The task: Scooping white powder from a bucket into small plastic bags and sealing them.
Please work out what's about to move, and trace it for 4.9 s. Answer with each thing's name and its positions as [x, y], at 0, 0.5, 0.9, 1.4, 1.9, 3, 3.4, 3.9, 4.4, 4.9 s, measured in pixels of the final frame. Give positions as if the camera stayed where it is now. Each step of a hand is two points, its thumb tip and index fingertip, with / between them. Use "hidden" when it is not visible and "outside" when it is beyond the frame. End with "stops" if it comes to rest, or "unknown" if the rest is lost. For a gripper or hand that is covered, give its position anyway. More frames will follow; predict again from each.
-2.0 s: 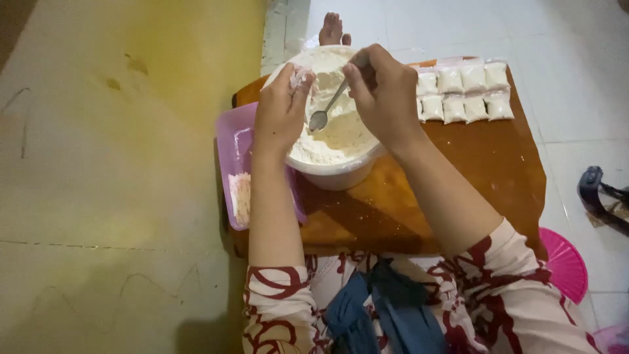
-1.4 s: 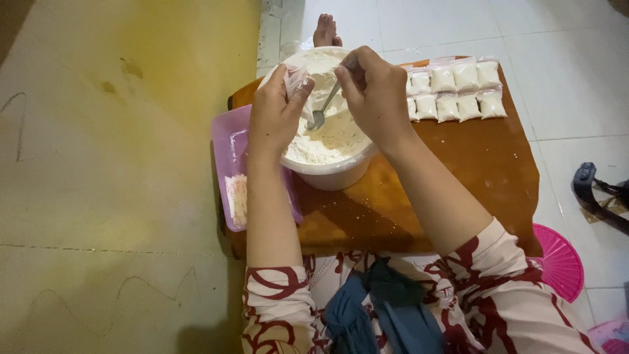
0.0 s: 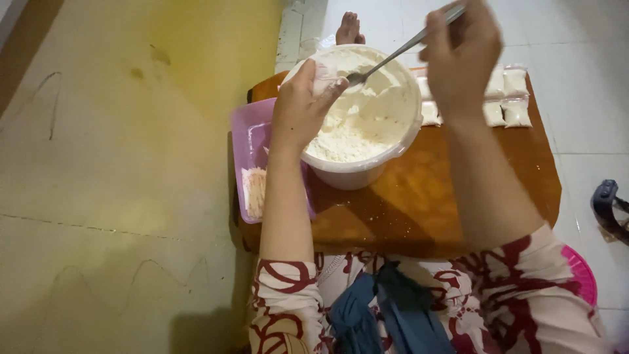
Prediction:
long metal spoon: [401, 49] [378, 24] [356, 48] [391, 26] [358, 88] [364, 84] [365, 83] [366, 84] [367, 83] [375, 75]
left hand: [346, 78]/[325, 89] [355, 92]/[330, 91] [346, 80]/[326, 80] [331, 70]/[323, 83] [344, 77]/[327, 76] stops
right hand: [433, 16]/[440, 21] outside [371, 26]/[381, 27] outside [367, 65]/[375, 66] [382, 56]/[388, 59] [382, 55]/[389, 60] [384, 55]/[391, 60] [385, 54]/[393, 60] [398, 43]/[403, 45]

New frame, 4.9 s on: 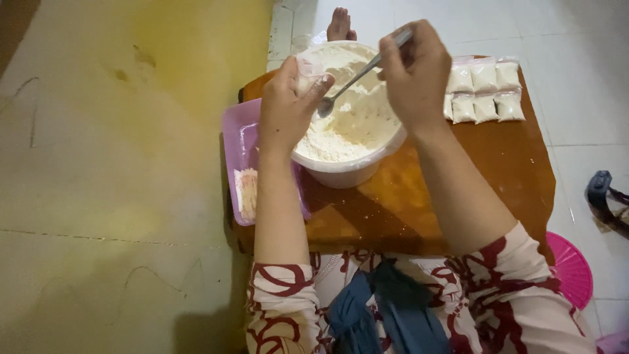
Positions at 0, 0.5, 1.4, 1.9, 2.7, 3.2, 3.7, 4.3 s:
long metal spoon: [363, 72] [398, 30] [352, 43] [340, 82] [342, 85] [362, 75] [387, 17] [346, 51]
left hand: [333, 76]/[318, 78] [340, 89]/[316, 81] [338, 85]/[317, 80] [312, 70]/[316, 74] [328, 76]/[308, 78] [329, 77]/[311, 77] [343, 92]/[313, 93] [348, 94]/[317, 94]
right hand: [385, 39]/[390, 41] outside [369, 20]/[381, 20] [353, 55]/[360, 55] [358, 61]/[364, 62] [387, 42]/[390, 41] outside [356, 24]/[368, 12]

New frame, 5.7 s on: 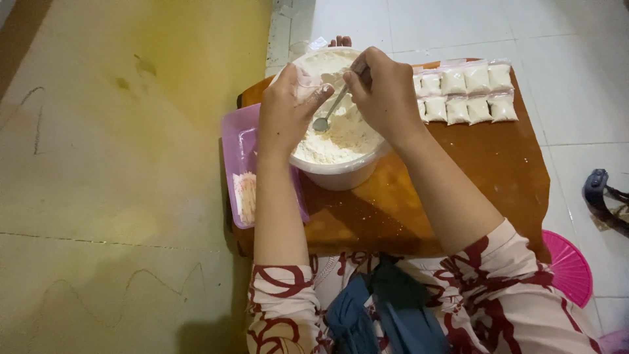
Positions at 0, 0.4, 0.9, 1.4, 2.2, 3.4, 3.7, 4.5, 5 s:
long metal spoon: [340, 96] [341, 96] [342, 93] [344, 91] [358, 78] [343, 51] [335, 60] [342, 90] [342, 94]
small clear plastic zip bag: [309, 87] [308, 87] [308, 87] [307, 86] [306, 85] [309, 90] [308, 89] [301, 76] [303, 83]
left hand: [333, 89]/[312, 85] [335, 89]/[312, 87] [332, 89]/[312, 85] [331, 87]/[311, 87] [331, 85]/[311, 89] [341, 102]/[307, 98] [333, 95]/[310, 88] [327, 80]/[300, 58] [329, 81]/[311, 86]
right hand: [349, 76]/[356, 75] [352, 72]/[358, 73] [357, 68]/[363, 68] [359, 65]/[365, 65] [381, 48]/[385, 48] [357, 19]/[362, 13] [349, 36]/[357, 36] [358, 63]/[364, 64] [353, 69]/[359, 72]

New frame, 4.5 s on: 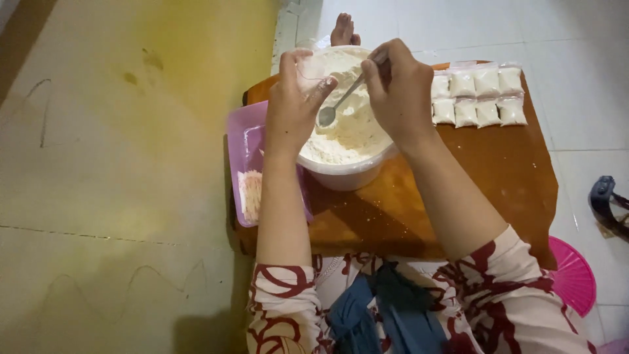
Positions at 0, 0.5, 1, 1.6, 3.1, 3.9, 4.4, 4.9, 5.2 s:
long metal spoon: [351, 89] [350, 94] [350, 96] [387, 64] [356, 42] [357, 84] [358, 83] [354, 85] [349, 88]
small clear plastic zip bag: [311, 75] [312, 82] [314, 83] [313, 78] [318, 79] [315, 76] [319, 90] [307, 94] [305, 93]
left hand: [336, 80]/[309, 56] [339, 80]/[320, 85] [341, 82]/[321, 83] [338, 78]/[324, 74] [338, 85]/[317, 88] [342, 78]/[319, 80] [346, 87]/[323, 84] [337, 87]/[316, 82] [335, 88]/[311, 79]
right hand: [368, 64]/[374, 64] [363, 69]/[369, 72] [363, 70]/[369, 71] [417, 32]/[423, 31] [379, 15]/[387, 13] [376, 56]/[382, 58] [372, 59]/[378, 60] [368, 59]/[375, 62] [359, 67]/[365, 68]

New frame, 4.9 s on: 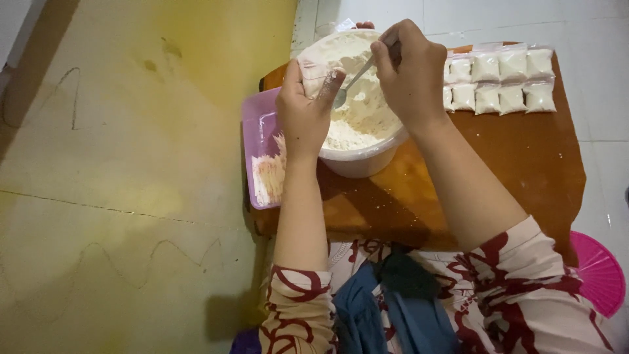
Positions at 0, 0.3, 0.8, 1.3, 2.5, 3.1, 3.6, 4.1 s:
long metal spoon: [363, 70] [358, 73] [363, 71] [365, 72] [398, 18] [367, 52] [367, 57] [363, 73]
small clear plastic zip bag: [314, 80] [313, 79] [312, 79] [311, 79] [338, 88] [336, 87] [327, 79] [325, 81]
left hand: [344, 73]/[324, 67] [341, 74]/[319, 65] [340, 75]/[321, 69] [342, 74]/[319, 68] [366, 89]/[335, 95] [365, 87]/[342, 88] [340, 72]/[341, 77] [354, 75]/[330, 93]
right hand: [378, 44]/[384, 47] [368, 52]/[374, 53] [382, 43]/[387, 44] [385, 40]/[388, 41] outside [378, 24]/[386, 21] [382, 26]/[388, 28] [372, 52]/[376, 55]

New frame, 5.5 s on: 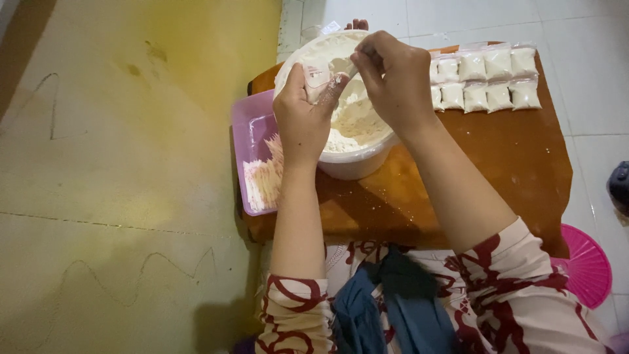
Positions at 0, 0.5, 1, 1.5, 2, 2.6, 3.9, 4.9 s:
long metal spoon: [353, 72] [352, 72] [346, 72] [358, 68] [397, 30] [383, 36] [345, 90] hidden
small clear plastic zip bag: [316, 83] [315, 83] [315, 83] [316, 83] [331, 77] [334, 86] [322, 81] [339, 82]
left hand: [347, 77]/[321, 95] [345, 76]/[321, 93] [345, 78]/[323, 92] [345, 77]/[319, 96] [357, 82]/[325, 94] [367, 91]/[333, 95] [347, 75]/[322, 81] [359, 98]/[332, 77]
right hand: [355, 57]/[359, 56] [353, 59]/[355, 58] [345, 69]/[350, 69] [371, 42]/[375, 46] outside outside [351, 65]/[352, 51] [353, 69]/[358, 68]

